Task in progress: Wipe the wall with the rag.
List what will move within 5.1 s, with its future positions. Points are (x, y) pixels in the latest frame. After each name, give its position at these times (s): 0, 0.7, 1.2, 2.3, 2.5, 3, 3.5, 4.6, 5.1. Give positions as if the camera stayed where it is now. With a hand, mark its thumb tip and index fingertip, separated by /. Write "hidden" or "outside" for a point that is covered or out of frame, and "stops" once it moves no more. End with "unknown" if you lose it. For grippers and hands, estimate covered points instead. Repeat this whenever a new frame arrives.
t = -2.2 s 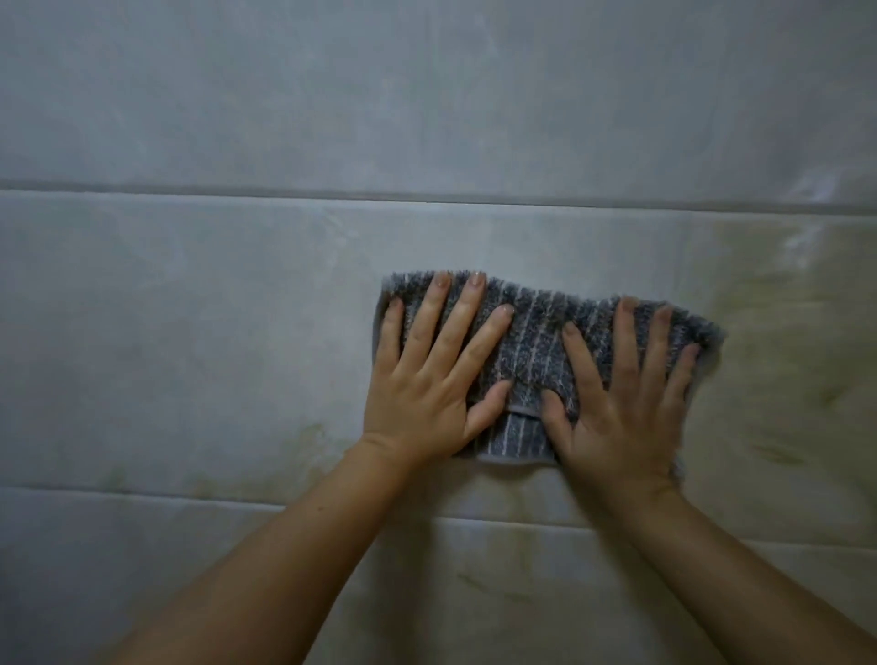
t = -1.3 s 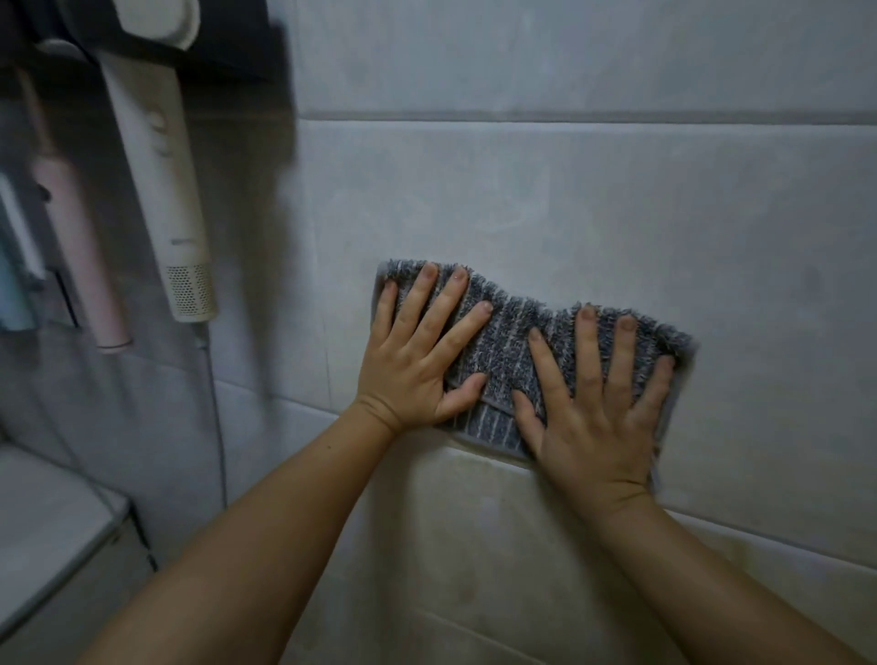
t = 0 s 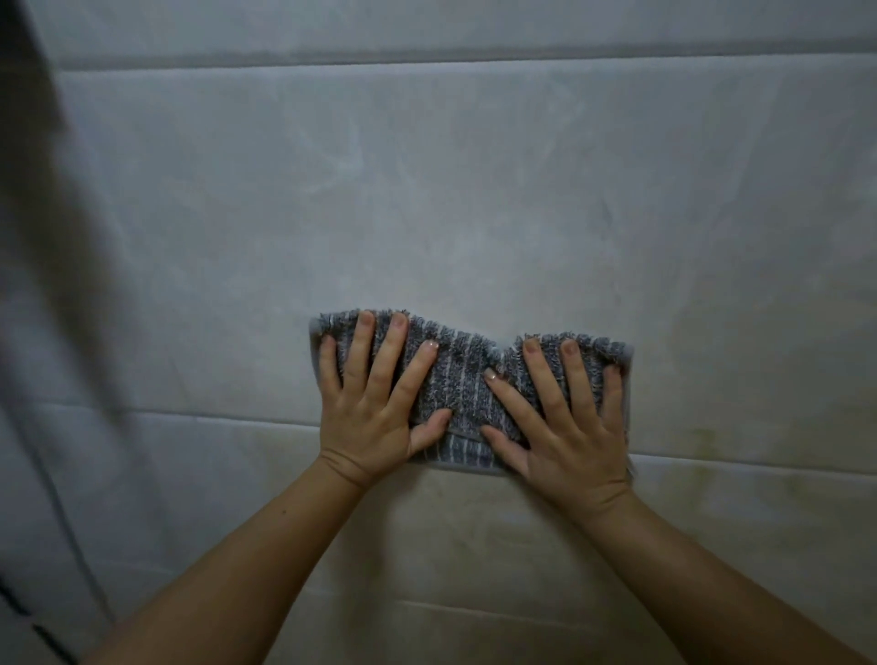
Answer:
gray striped rag: (470, 398) (732, 400) outside outside outside outside outside outside outside
left hand: (446, 396)/(425, 332) (692, 396)/(702, 326) outside outside outside outside outside outside outside
right hand: (486, 417)/(497, 362) (738, 415)/(774, 357) outside outside outside outside outside outside outside

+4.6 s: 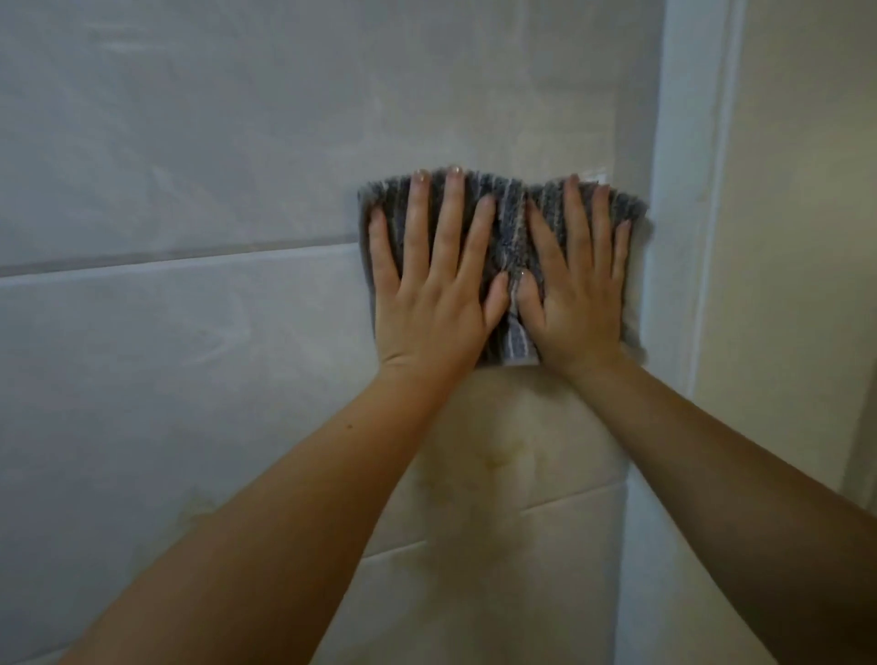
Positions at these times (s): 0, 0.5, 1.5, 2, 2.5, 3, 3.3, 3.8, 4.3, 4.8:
gray striped rag: (507, 267) (519, 378) (160, 486) (7, 576) (197, 556) (424, 490) (512, 461) (517, 486) (380, 591) outside
left hand: (497, 268)/(471, 193) (498, 385)/(486, 322) (139, 492)/(97, 423) (17, 577)/outside (208, 563)/(161, 509) (414, 499)/(393, 444) (504, 468)/(495, 413) (493, 519)/(497, 439) (369, 542)/(360, 479) (211, 588)/(235, 629)
right hand: (522, 265)/(535, 197) (534, 373)/(554, 320) (189, 476)/(190, 409) (63, 560)/(31, 507) (240, 547)/(219, 507) (439, 487)/(431, 448) (523, 453)/(523, 409) (559, 475)/(562, 423) (384, 538)/(412, 469) (247, 600)/(261, 661)

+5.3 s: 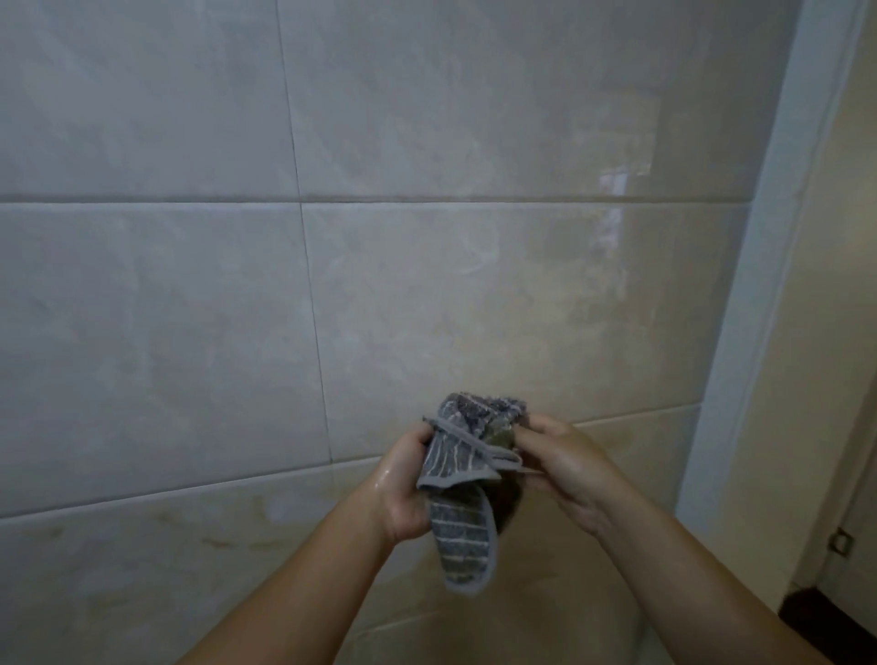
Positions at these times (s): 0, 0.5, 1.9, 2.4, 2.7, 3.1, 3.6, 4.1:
gray striped rag: (473, 473) (499, 435) (470, 310) (465, 295) (456, 271) (413, 296) (416, 271) (501, 265)
left hand: (459, 425)/(499, 446) (524, 448)/(483, 391) (392, 260)/(362, 216) (424, 280)/(413, 235) (427, 264)/(405, 211) (391, 298)/(369, 240) (403, 278)/(376, 218) (488, 271)/(480, 213)
right hand: (496, 428)/(485, 427) (504, 356)/(472, 380) (557, 254)/(550, 245) (508, 286)/(522, 257) (481, 258)/(501, 212) (429, 284)/(449, 236) (431, 275)/(447, 222) (521, 262)/(546, 211)

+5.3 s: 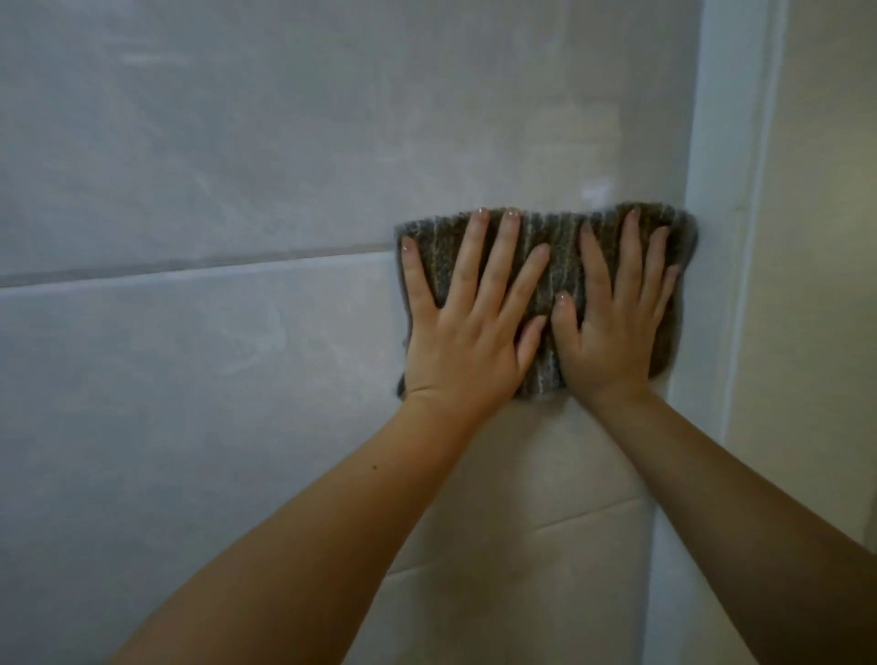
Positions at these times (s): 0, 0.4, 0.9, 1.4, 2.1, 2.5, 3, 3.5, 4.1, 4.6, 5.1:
gray striped rag: (548, 299) (489, 422) (205, 522) (306, 568) (514, 546) (396, 650) outside outside outside (417, 624) (498, 587)
left hand: (538, 315)/(533, 241) (477, 435)/(480, 371) (189, 538)/(172, 472) (304, 584)/(286, 526) (501, 569)/(498, 505) outside/(374, 615) outside outside outside/(277, 660) (416, 659)/(397, 612) (502, 620)/(493, 572)
right hand: (561, 290)/(588, 228) (511, 410)/(544, 358) (226, 506)/(246, 441) (325, 560)/(323, 505) (532, 535)/(557, 487) (399, 660)/(426, 593) outside outside outside/(330, 641) (429, 617)/(449, 572) (514, 580)/(537, 538)

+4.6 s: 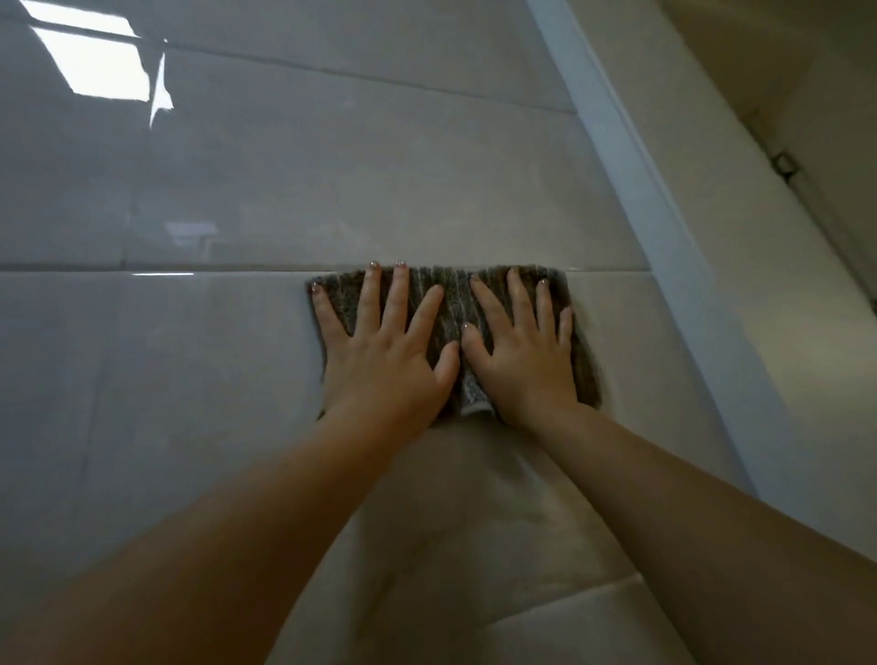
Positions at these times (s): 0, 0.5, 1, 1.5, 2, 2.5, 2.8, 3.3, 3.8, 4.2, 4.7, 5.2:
gray striped rag: (455, 340) (533, 336) (599, 410) (440, 509) (173, 611) (445, 558) (605, 517) (584, 544) (203, 663) outside outside outside
left hand: (459, 337)/(435, 275) (542, 329)/(518, 269) (603, 409)/(582, 342) (405, 524)/(397, 435) (137, 643)/(138, 520) (445, 576)/(422, 477) (606, 533)/(576, 450) (560, 563)/(542, 477) outside/(178, 559) outside outside outside
right hand: (467, 326)/(479, 276) (546, 319)/(554, 275) (614, 397)/(614, 343) (444, 497)/(472, 425) (199, 590)/(232, 487) (469, 546)/(470, 465) (619, 510)/(622, 441) (586, 537)/(603, 467) (220, 660)/(272, 542) (3, 586)/(93, 474) outside/(36, 556) outside/(31, 360)

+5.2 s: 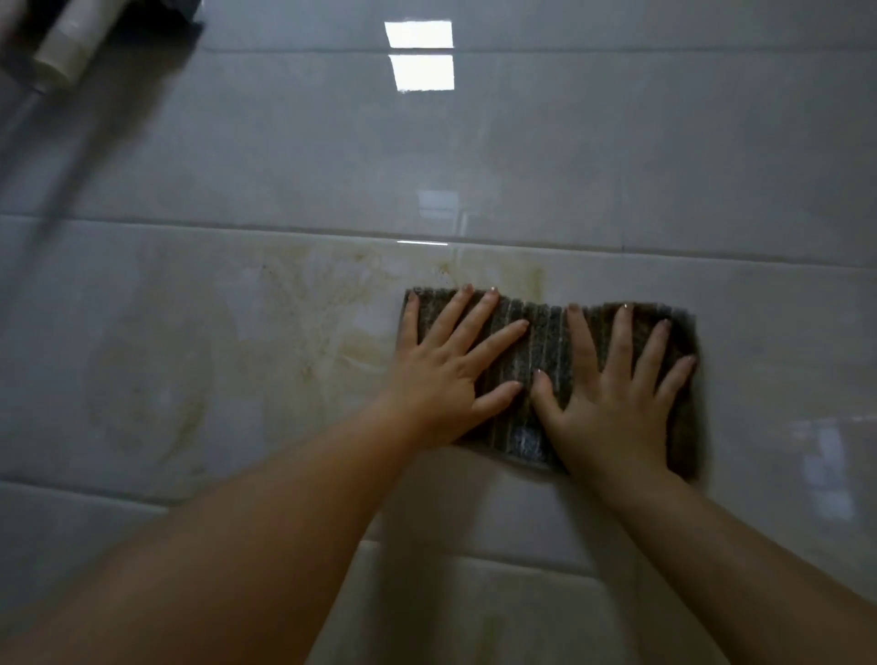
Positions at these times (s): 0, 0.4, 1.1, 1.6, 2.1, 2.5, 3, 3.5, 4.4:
gray striped rag: (541, 381) (488, 390) (423, 351) (384, 293) (368, 441) (378, 403) (287, 466) (500, 486) (381, 485)
left hand: (514, 380)/(517, 314) (457, 391)/(449, 331) (406, 345)/(398, 287) (354, 287)/(349, 231) (342, 436)/(339, 371) (335, 405)/(335, 336) (260, 470)/(254, 397) (464, 491)/(450, 414) (351, 482)/(338, 414)
right hand: (540, 374)/(576, 314) (493, 387)/(510, 332) (437, 358)/(454, 308) (379, 280)/(406, 227) (377, 449)/(393, 390) (379, 400)/(414, 342) (282, 475)/(322, 402) (495, 492)/(525, 424) (384, 484)/(403, 415)

